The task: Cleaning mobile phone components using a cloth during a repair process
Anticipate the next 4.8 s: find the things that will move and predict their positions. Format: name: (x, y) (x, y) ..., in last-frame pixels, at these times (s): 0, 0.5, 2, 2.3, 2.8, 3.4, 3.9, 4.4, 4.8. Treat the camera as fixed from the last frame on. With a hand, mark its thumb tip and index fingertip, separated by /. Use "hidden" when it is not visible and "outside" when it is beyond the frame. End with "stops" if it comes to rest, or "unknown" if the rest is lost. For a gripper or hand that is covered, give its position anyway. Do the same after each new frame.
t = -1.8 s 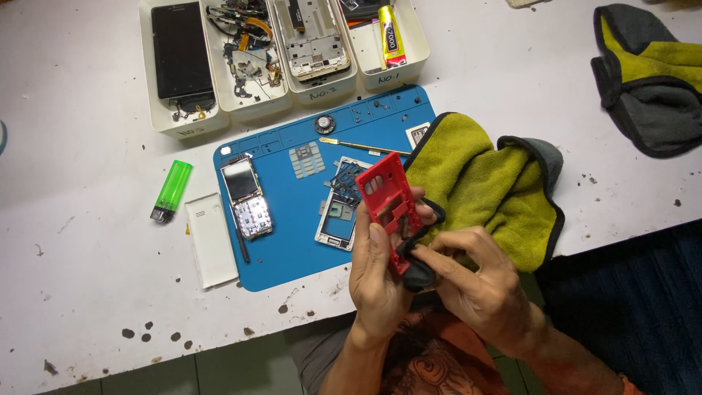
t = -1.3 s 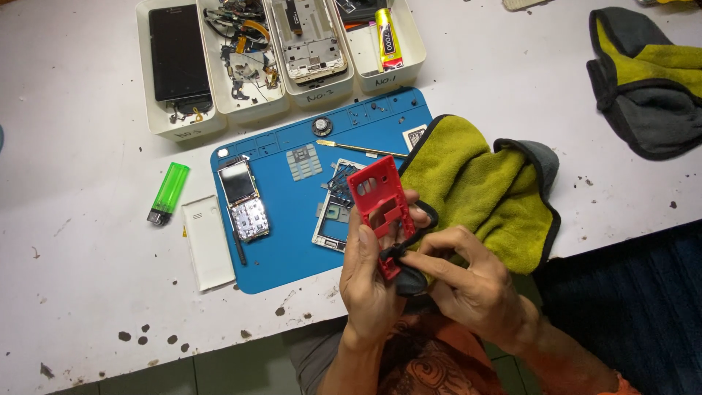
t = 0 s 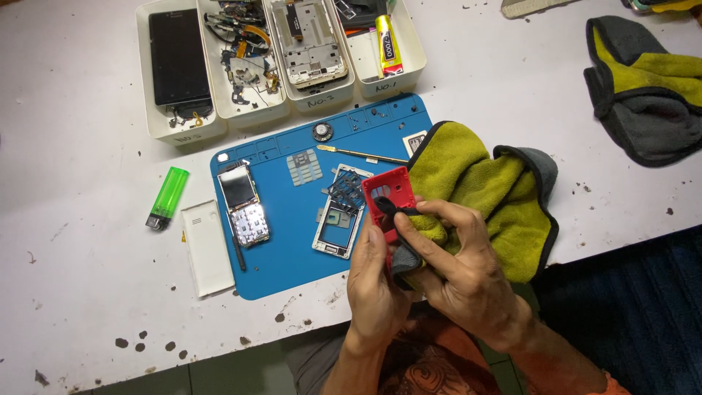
red plastic phone housing: (392, 214) (400, 225) (412, 221) (409, 219) (410, 218) (406, 221) (412, 225) (416, 228) (414, 231)
left hand: (374, 227)/(396, 195) (374, 225)/(405, 194) (386, 230)/(401, 208) (382, 228)/(398, 206) (384, 229)/(400, 207) (383, 229)/(397, 208) (388, 232)/(400, 210) (396, 234)/(416, 210) (393, 233)/(413, 210)
right hand: (409, 251)/(398, 220) (514, 223)/(502, 192) (412, 223)/(430, 187) (402, 228)/(427, 187) (400, 227)/(431, 186) (410, 220)/(428, 183) (435, 211)/(441, 175) (426, 217)/(437, 173) (430, 213)/(439, 169)

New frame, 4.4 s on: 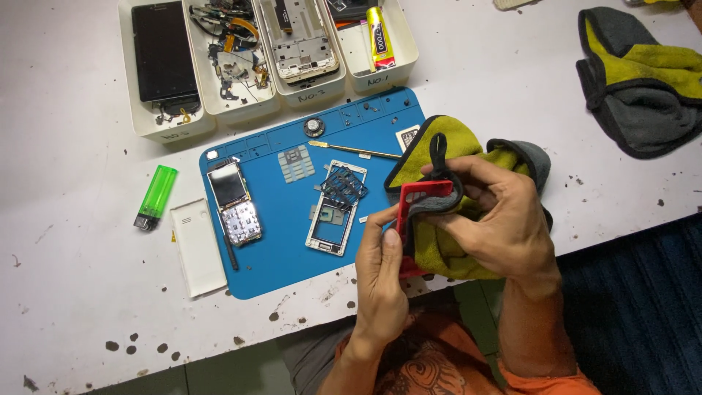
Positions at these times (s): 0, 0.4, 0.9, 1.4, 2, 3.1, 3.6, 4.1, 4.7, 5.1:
red plastic phone housing: (412, 225) (410, 228) (411, 227) (409, 227) (407, 225) (397, 215) (407, 213) (412, 217) (469, 223) (450, 227)
yellow-green and grey cloth: (467, 197) (469, 197) (470, 197) (470, 197) (469, 196) (479, 195) (475, 198) (485, 205) (482, 194) (474, 207)
left hand: (392, 231)/(412, 207) (389, 230)/(409, 207) (394, 230)/(412, 204) (392, 230)/(408, 201) (392, 230)/(407, 201) (374, 219)/(382, 190) (377, 220)/(386, 189) (393, 224)/(389, 178) (481, 253)/(426, 191) (453, 261)/(416, 207)
right hand: (422, 213)/(433, 168) (426, 209)/(435, 164) (416, 198)/(435, 174) (428, 195)/(428, 165) (414, 212)/(427, 179) (425, 249)/(435, 194) (441, 268)/(435, 251) (533, 235)/(528, 206) (511, 203)/(504, 204) (483, 221)/(501, 184)

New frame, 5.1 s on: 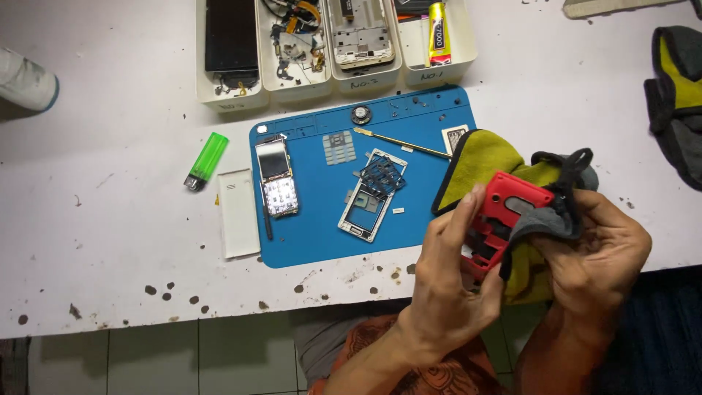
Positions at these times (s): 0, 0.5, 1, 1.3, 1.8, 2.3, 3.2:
red plastic phone housing: (497, 225) (486, 227) (408, 209) (399, 209) (395, 214) (292, 216) (331, 218)
yellow-green and grey cloth: (516, 214) (518, 216) (577, 221) (550, 202) (567, 194) stops
left hand: (492, 260)/(466, 199) (474, 262)/(454, 211) (444, 240)/(369, 194) (431, 240)/(357, 196) (428, 244)/(347, 205) (295, 265)/(260, 224) (315, 251)/(310, 218)
right hand: (526, 228)/(551, 193) (513, 216)/(536, 203) (680, 213)/(658, 155) (576, 155)/(590, 122) (458, 235)/(444, 183) (454, 247)/(457, 199) (349, 292)/(337, 171)

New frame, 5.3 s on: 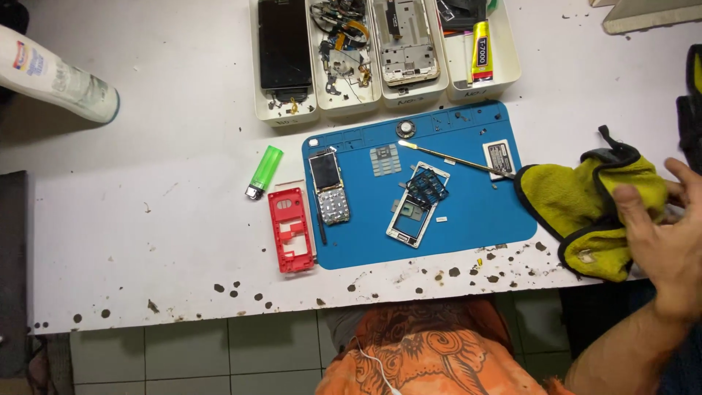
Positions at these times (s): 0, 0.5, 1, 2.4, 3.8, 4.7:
yellow-green and grey cloth: (592, 208) (623, 194) (662, 174) (609, 195) (546, 192) (579, 167)
black phone keypad: (427, 188) (427, 188) (427, 188) (428, 192) (464, 177) (578, 109)
white phone front frame: (417, 205) (417, 205) (417, 205) (417, 205) hidden (431, 201)
left hand: (160, 239)/(157, 218) outside/(371, 388) (427, 283)/(429, 255) (431, 204)/(418, 180) (469, 181)/(467, 159) (468, 222)/(459, 190)

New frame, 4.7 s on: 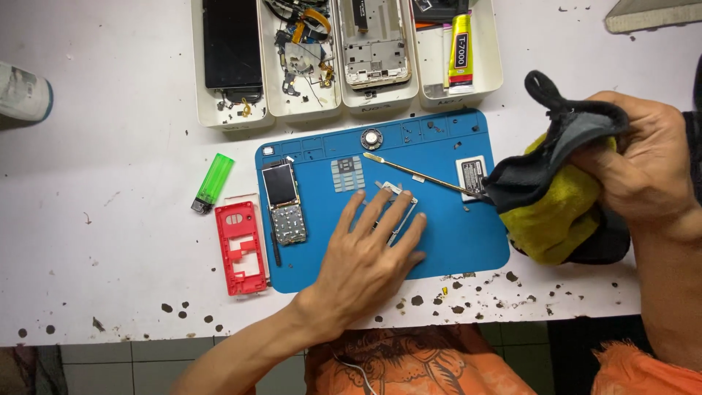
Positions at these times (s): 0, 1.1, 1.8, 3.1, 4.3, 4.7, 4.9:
yellow-green and grey cloth: (557, 189) (509, 247) (476, 240) (463, 243) stops
black phone keypad: (559, 126) (479, 206) (456, 189) (425, 193) stops
white phone front frame: (389, 223) (358, 192) stops
left hand: (426, 253)/(417, 216) (455, 228)/(468, 214) (431, 214)/(437, 199) (431, 208)/(431, 199) (428, 213)/(437, 195) (428, 203)/(431, 196) (422, 202)/(423, 216)
right hand: (564, 139)/(567, 135) (489, 229)/(486, 204) (473, 226)/(457, 179) (454, 206)/(447, 179) (450, 207)/(451, 183) stops

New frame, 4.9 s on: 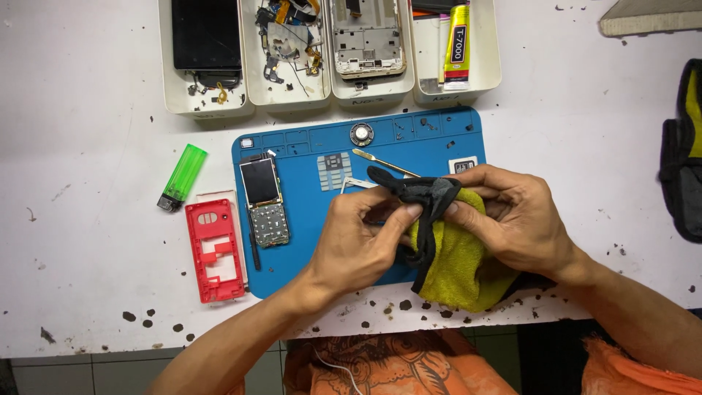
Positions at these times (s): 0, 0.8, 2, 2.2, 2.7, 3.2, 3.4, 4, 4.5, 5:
black phone keypad: (425, 201) (423, 199) (407, 194) (406, 195) (402, 197) (404, 194) (405, 196) (406, 203) (407, 209) hidden
left hand: (418, 207)/(418, 222) (420, 209)/(421, 194) (403, 212)/(412, 188) (402, 209)/(405, 196) (396, 206)/(404, 212) (404, 215)/(399, 209) (398, 204)/(396, 222) (402, 209)/(395, 221) (405, 217)/(412, 195) (392, 203)/(396, 213)
right hand: (446, 211)/(442, 188) (446, 215)/(441, 188) (421, 193)/(416, 188) (417, 202)/(413, 194) (427, 194)/(411, 187) (428, 218)/(424, 207) (426, 204)/(419, 202) (421, 215)/(422, 217) (429, 225)/(426, 206) (427, 220)/(420, 208)

